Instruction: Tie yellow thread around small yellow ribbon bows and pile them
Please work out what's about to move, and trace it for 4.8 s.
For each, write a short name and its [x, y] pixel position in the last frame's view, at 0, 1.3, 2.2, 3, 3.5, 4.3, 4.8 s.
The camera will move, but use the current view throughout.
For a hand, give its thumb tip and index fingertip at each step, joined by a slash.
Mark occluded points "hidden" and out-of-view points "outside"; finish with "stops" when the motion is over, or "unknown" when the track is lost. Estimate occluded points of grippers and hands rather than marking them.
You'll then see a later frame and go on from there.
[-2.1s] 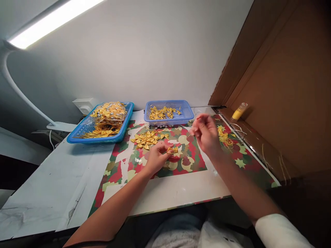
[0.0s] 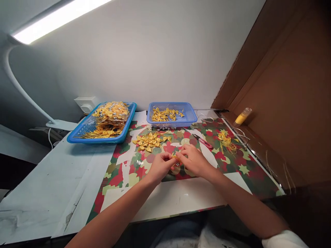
small yellow ribbon bow: [175, 159] [174, 154] [177, 154] [181, 155] stops
strand of yellow thread: hidden [207, 143] [193, 158] [180, 161] stops
left hand: [181, 159]/[172, 164] [172, 154]/[169, 158] [181, 157]/[176, 155] stops
right hand: [177, 153]/[179, 163] [264, 115]/[260, 122] [212, 139]/[209, 141] [186, 162]/[185, 166] stops

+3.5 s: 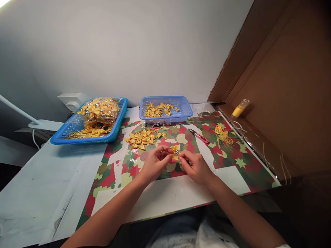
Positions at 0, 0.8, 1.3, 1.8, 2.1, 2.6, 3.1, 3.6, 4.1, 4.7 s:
strand of yellow thread: [175, 158] [175, 158] [176, 158] [176, 157] [177, 157] [171, 146] [171, 144] [169, 143] [168, 146] [169, 146]

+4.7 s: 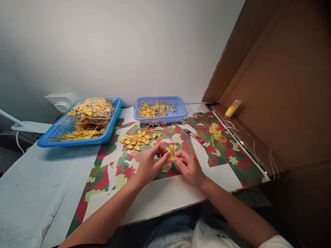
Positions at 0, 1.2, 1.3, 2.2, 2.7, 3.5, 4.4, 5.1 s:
small yellow ribbon bow: [171, 152] [170, 151] [171, 151] [173, 151] [172, 153] [168, 148] [165, 150] [162, 153]
strand of yellow thread: [164, 146] hidden hidden [167, 152] [166, 150] [165, 146] [191, 130] [175, 132]
left hand: [169, 153]/[167, 156] [169, 155]/[168, 159] [169, 155]/[169, 158] [169, 154]/[169, 155] [171, 155]/[170, 156] [167, 152]/[165, 157] [163, 151]/[159, 157] [160, 147]/[154, 141]
right hand: [176, 158]/[177, 163] [171, 156]/[173, 162] [171, 156]/[173, 161] [171, 158]/[170, 162] [171, 157]/[168, 161] [169, 151]/[167, 148] [234, 99]/[231, 107] [203, 105]/[204, 106]

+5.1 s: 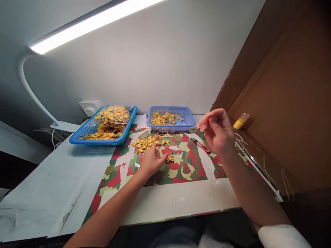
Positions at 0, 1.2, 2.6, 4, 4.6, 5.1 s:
small yellow ribbon bow: [170, 158] [177, 165] [174, 165] [178, 162] stops
strand of yellow thread: [184, 139] [177, 156] [176, 153] [179, 149] [182, 144] [184, 144]
left hand: [168, 152]/[163, 147] [179, 157]/[178, 165] [172, 159]/[177, 160] [175, 168]/[173, 169] [177, 162]/[175, 162] [181, 151]/[180, 149]
right hand: [211, 117]/[211, 119] [175, 142]/[173, 141] [178, 152]/[179, 151] [185, 141]/[188, 143] [191, 133]/[193, 136] [190, 134]/[192, 137]

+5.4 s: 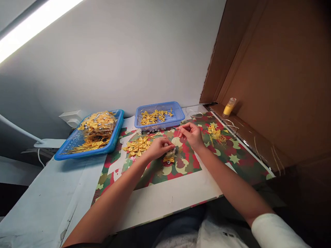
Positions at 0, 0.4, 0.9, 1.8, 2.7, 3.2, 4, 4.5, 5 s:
strand of yellow thread: [176, 140] [176, 140] [175, 142] [174, 149] [170, 152] stops
left hand: [176, 146]/[173, 149] [177, 145]/[175, 147] [171, 150]/[167, 155] [171, 153]/[168, 159] [171, 152]/[167, 158] [170, 154]/[168, 158] [166, 155]/[165, 158] [167, 158]/[168, 155] [173, 152]/[171, 156]
right hand: [179, 127]/[181, 129] [178, 127]/[180, 130] [182, 125]/[184, 128] [187, 127]/[187, 125] [171, 153]/[172, 155] [172, 152]/[173, 154] stops

